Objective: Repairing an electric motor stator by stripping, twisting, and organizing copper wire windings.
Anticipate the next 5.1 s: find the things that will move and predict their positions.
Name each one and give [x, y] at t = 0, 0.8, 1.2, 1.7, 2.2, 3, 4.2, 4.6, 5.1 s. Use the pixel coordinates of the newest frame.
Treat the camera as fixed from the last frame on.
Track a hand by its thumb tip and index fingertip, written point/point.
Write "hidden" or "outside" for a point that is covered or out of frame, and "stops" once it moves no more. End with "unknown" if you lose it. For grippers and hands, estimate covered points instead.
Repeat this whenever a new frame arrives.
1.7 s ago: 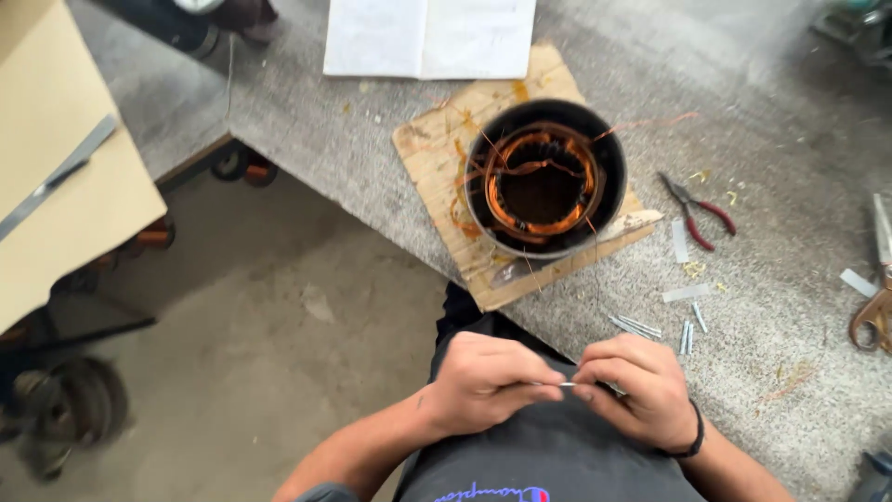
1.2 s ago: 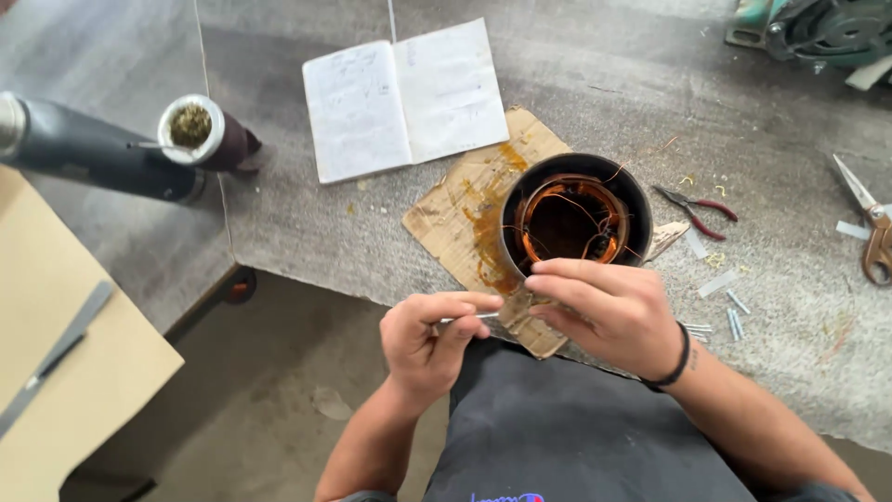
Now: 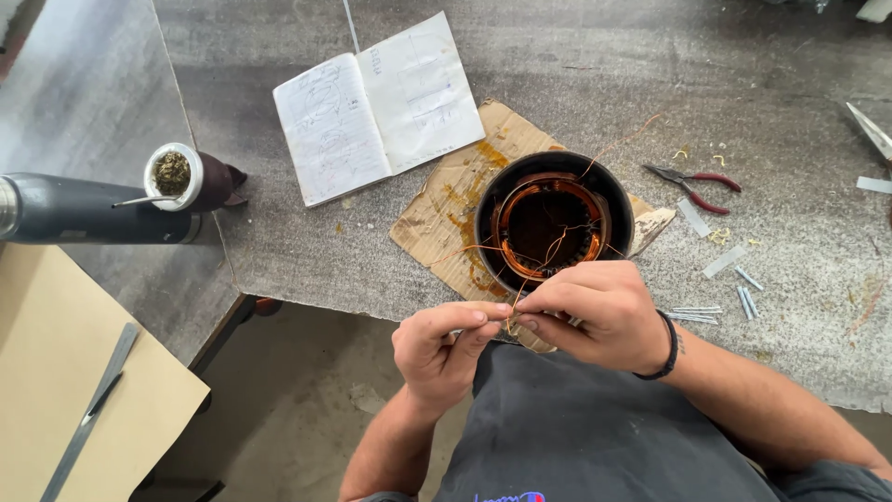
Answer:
thin white insulating sleeve: [481, 328] [484, 322] [485, 319] [484, 320] [494, 316] [494, 317] [551, 318] stops
copper wire lead: [517, 300] [519, 299] [517, 303] [516, 304] [517, 301] [518, 300] [567, 284] [577, 272] [527, 283]
left hand: [493, 325]/[483, 322] [499, 321]/[490, 316] [497, 319]/[488, 313] [499, 318]/[489, 312] [504, 318]/[492, 312] [506, 315]/[492, 311] [555, 304]/[568, 278] [567, 298]/[587, 276] [572, 298]/[583, 293]
right hand: [522, 315]/[519, 310] [524, 308]/[516, 307] [524, 308]/[517, 307] [523, 308]/[519, 308] [522, 309]/[517, 308] [523, 309]/[518, 308] [560, 298]/[555, 297] [564, 295]/[557, 287] [566, 323]/[559, 297]

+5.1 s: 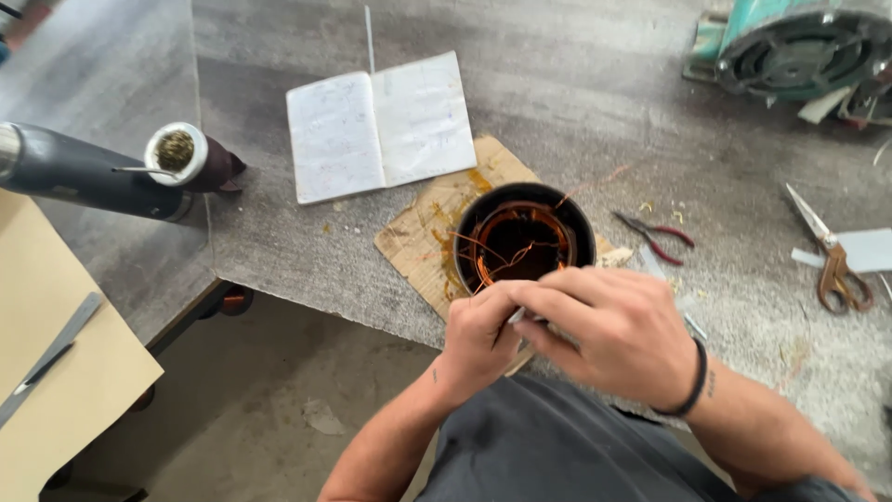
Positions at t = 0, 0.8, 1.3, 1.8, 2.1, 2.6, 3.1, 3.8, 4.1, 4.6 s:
thin white insulating sleeve: [517, 317] [546, 308] [550, 299] [544, 291] [543, 289] [537, 290] [529, 290] hidden hidden hidden
copper wire lead: [495, 286] [498, 281] [500, 279] [516, 293] [522, 293] [520, 296] [518, 293] [503, 286] [503, 287] [510, 294]
left hand: [533, 302]/[544, 300] [534, 291]/[543, 289] [529, 291]/[543, 289] [531, 294]/[540, 283] [527, 291]/[539, 288] [530, 293]/[528, 287] [527, 292]/[524, 296] [521, 291]/[527, 274] [515, 286]/[527, 280] [517, 287]/[520, 292]
right hand: [524, 319]/[520, 295] [545, 300]/[531, 295] [544, 294]/[538, 291] [537, 290]/[529, 282] [533, 289]/[527, 282] [527, 289]/[522, 282] [525, 291]/[518, 277] [528, 282]/[527, 282] [523, 281]/[524, 282] [525, 288]/[526, 284]

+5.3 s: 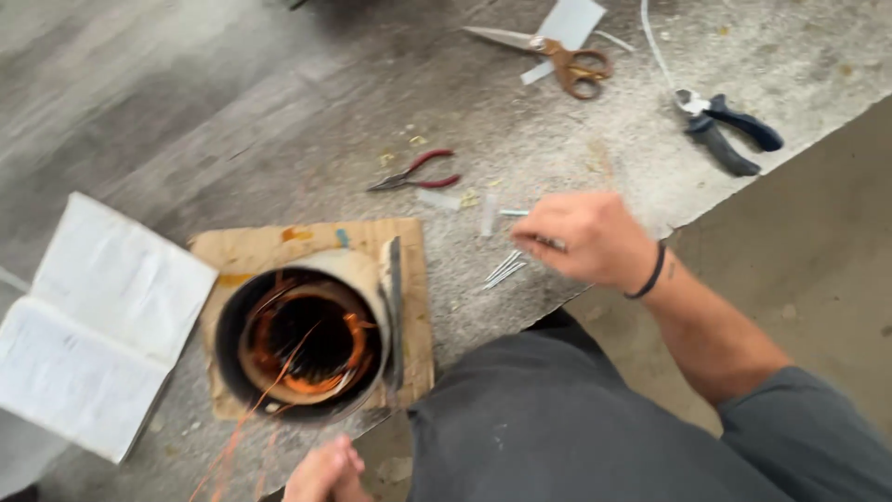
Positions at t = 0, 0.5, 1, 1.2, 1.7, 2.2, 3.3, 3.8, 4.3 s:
thin white insulating sleeve: hidden hidden hidden [503, 340] outside outside outside [306, 496] [308, 493]
copper wire lead: [248, 416] [248, 416] [248, 416] [248, 416] [248, 416] [275, 489] [300, 452] [308, 456] [308, 458]
left hand: [355, 461]/[351, 453] [492, 422]/[503, 410] [514, 389]/[522, 378] [499, 394]/[492, 357] outside outside [245, 484]/[254, 481] [252, 484]/[255, 488] [249, 485]/[250, 495]
right hand: [516, 242]/[513, 239] [527, 252]/[537, 260] [521, 261]/[528, 256] [521, 336]/[520, 331] [416, 500]/[401, 491] outside outside/[286, 493] [295, 493]/[293, 478] outside/[298, 476]

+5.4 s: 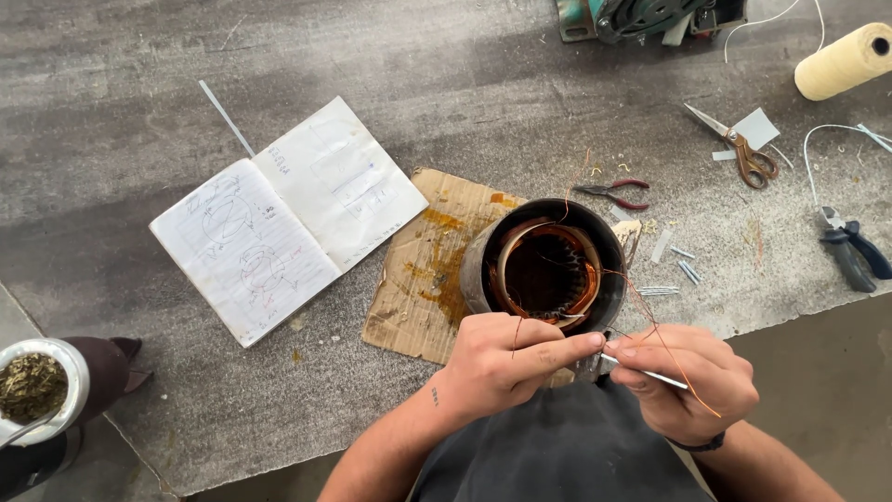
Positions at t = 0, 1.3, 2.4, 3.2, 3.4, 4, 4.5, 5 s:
thin white insulating sleeve: [645, 371] [627, 358] [591, 350] [573, 349] [561, 330] [540, 300] hidden hidden
copper wire lead: [594, 350] [578, 340] [557, 332] [549, 338] [575, 343] [551, 335] [557, 334] [536, 338]
left hand: [574, 357]/[595, 340] [560, 335]/[572, 335] [548, 329]/[565, 319] [555, 345]/[568, 332] [542, 316]/[555, 317] [543, 298]/[536, 300] [544, 301]/[542, 300] [541, 314]/[538, 309]
right hand: [619, 373]/[626, 354] [605, 355]/[605, 343] [571, 341]/[570, 334] [591, 366]/[594, 347] [592, 360]/[593, 340] [597, 346]/[611, 336] [605, 343]/[617, 332] [627, 329]/[625, 315]

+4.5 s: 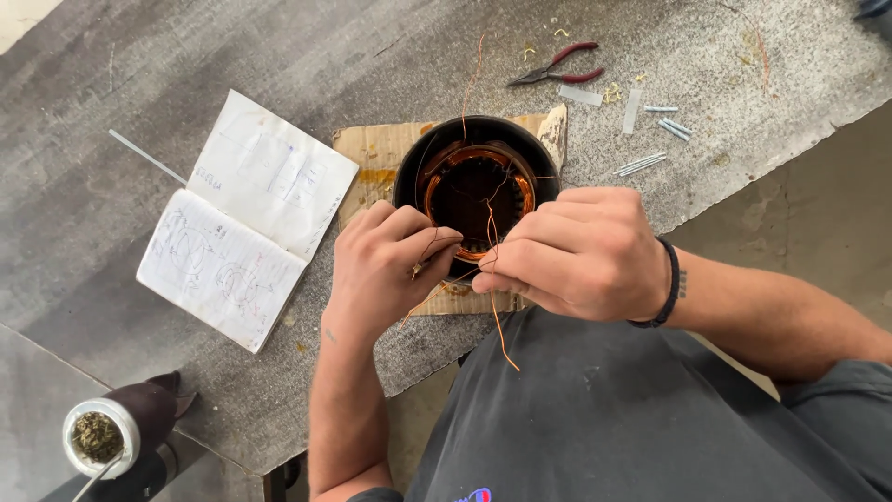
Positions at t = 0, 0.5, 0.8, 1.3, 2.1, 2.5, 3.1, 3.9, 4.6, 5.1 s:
wider white insulating sleeve: hidden hidden hidden hidden hidden hidden hidden [567, 322] [505, 345] [509, 345]
copper wire lead: [471, 272] [471, 276] [469, 266] [477, 266] [427, 282] [431, 256] [489, 317] [480, 260] [477, 312] [483, 320]
left hand: [458, 239]/[456, 239] [458, 253]/[458, 249] [463, 254]/[462, 255] [465, 258]/[461, 253] [462, 250]/[465, 245] [448, 291]/[439, 290] [492, 322]/[487, 315] [463, 272]/[471, 260] [443, 305]/[476, 302] [450, 300]/[489, 307]
right hand: [476, 284]/[500, 263] [536, 247]/[530, 232] [508, 253]/[511, 250] [489, 256]/[498, 249] [532, 254]/[532, 237] [721, 110]/[714, 104] [671, 105]/[671, 105] [572, 332]/[580, 325] [515, 352]/[534, 344] [524, 347]/[542, 347]

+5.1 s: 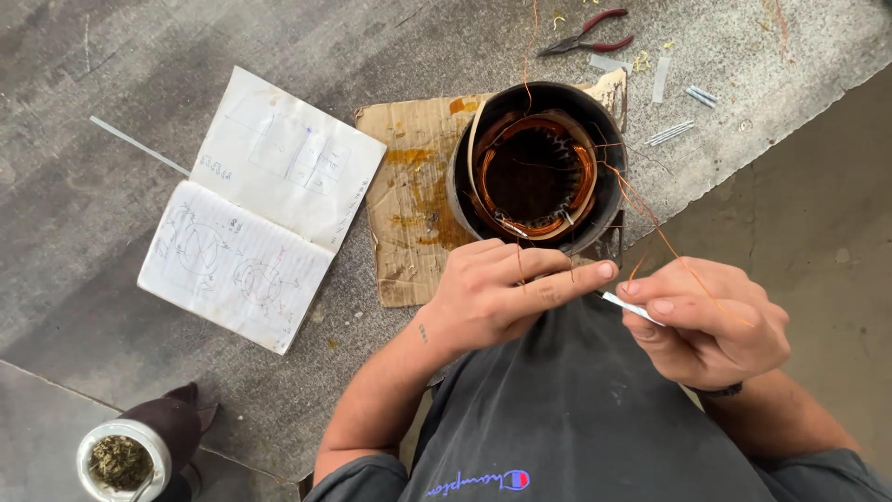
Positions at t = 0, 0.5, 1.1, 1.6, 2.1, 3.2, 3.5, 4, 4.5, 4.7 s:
wider white insulating sleeve: [633, 308] [632, 313] [598, 301] [542, 244] [541, 240] [507, 228] [512, 228] hidden hidden hidden
copper wire lead: [592, 286] [594, 290] [573, 280] [527, 232] [523, 231] [538, 153] [508, 189] [537, 231] [544, 215] [538, 216]
left hand: [546, 270]/[603, 272] [547, 269]/[606, 272] [554, 268]/[589, 253] [495, 236]/[527, 229] [496, 241]/[519, 229] [538, 146]/[540, 138] [519, 184]/[520, 156] [524, 232]/[534, 226] [523, 223]/[532, 213] [519, 225]/[532, 213]
right hand: [635, 311]/[661, 309] [637, 315]/[662, 313] [601, 307]/[621, 301] [558, 254]/[557, 247] [544, 238]/[551, 226] [516, 235]/[519, 222] [564, 260]/[561, 245] [557, 240]/[553, 236] [562, 212]/[567, 214] [549, 214]/[556, 217]

